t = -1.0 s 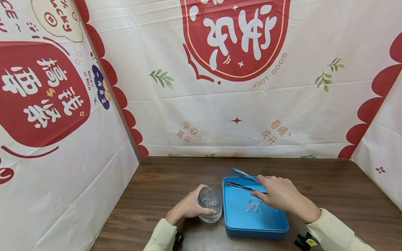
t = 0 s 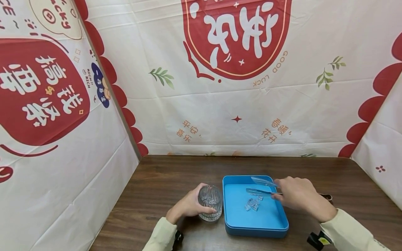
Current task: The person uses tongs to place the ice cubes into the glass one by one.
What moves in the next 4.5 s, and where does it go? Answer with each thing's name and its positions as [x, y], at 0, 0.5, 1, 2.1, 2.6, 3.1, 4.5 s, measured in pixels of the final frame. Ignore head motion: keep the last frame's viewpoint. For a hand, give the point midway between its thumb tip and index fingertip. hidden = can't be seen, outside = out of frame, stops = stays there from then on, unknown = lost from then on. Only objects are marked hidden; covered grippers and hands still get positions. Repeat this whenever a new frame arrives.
metal tongs: [269, 189] [271, 191] [271, 193] [271, 198] [271, 198] hidden [265, 184]
clear ice cube: [259, 199] [259, 199] [259, 199] [260, 197] [260, 196] hidden [250, 181]
right hand: [279, 192] [283, 197] [284, 200] stops

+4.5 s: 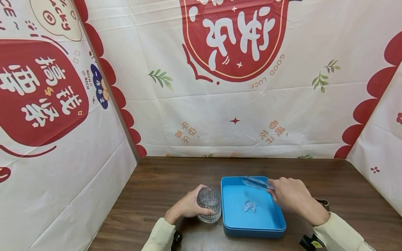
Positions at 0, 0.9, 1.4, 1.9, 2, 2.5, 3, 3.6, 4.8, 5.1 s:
metal tongs: [263, 185] [253, 180] [245, 178] [237, 178] [236, 179] [230, 180] [226, 183] [226, 185] [240, 185] [250, 184]
clear ice cube: [248, 182] [237, 175] [227, 174] [219, 174] [218, 175] [212, 177] [209, 180] [208, 183] [209, 202] [209, 202]
right hand: [274, 190] [265, 186] [258, 186] [251, 187] [249, 188] [242, 188] [239, 189] [238, 192] [250, 188] [260, 188]

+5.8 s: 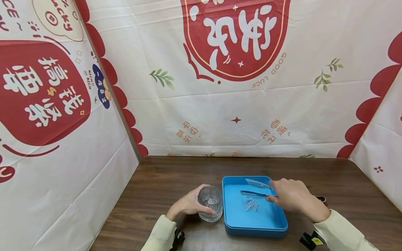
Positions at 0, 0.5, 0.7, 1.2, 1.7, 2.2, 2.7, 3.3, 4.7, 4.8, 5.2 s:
metal tongs: [263, 190] [265, 197] [264, 196] [262, 196] [261, 194] [261, 194] [259, 190] [258, 188] [256, 183] stops
clear ice cube: [250, 202] [250, 202] [250, 202] [249, 199] [249, 194] [249, 194] [246, 189] [244, 186] [241, 179] stops
right hand: [274, 193] [275, 198] [274, 198] [273, 199] [273, 199] [272, 199] [270, 194] [269, 192] [266, 187] stops

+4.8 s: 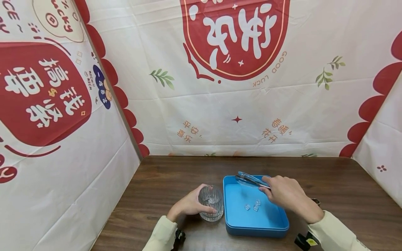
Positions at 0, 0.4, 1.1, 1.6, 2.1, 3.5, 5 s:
metal tongs: [256, 182] [255, 182] [249, 180] [243, 180] [237, 180] [229, 184] [253, 181]
clear ice cube: [241, 178] [239, 177] [232, 176] [226, 176] [220, 177] [211, 181] hidden
right hand: [267, 187] [265, 186] [261, 187] [255, 187] [249, 187] [241, 191] [265, 185]

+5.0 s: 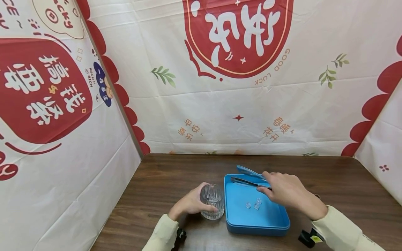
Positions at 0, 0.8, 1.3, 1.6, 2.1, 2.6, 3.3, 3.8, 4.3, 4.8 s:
metal tongs: [254, 180] [260, 190] [261, 199] [262, 201] [261, 201] [260, 200] [260, 200] [260, 201] [260, 201] [259, 193]
clear ice cube: [248, 206] [248, 206] [248, 206] [248, 206] [247, 202] [246, 200] [246, 200] [245, 199] [245, 199] [244, 191]
right hand: [266, 184] [271, 194] [272, 201] [273, 204] [272, 205] [271, 204] [271, 204] [270, 205] [270, 204] [270, 198]

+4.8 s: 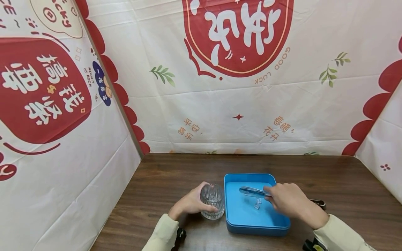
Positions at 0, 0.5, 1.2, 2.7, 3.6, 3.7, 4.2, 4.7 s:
metal tongs: [259, 193] [260, 186] [259, 181] [254, 175] [247, 176] [245, 176] [237, 180] [232, 184]
clear ice cube: [244, 191] [244, 183] [243, 179] [238, 170] [230, 172] [228, 172] [219, 176] [215, 181]
right hand: [270, 197] [273, 193] [273, 188] [269, 184] [261, 185] [260, 185] [251, 187] [245, 191]

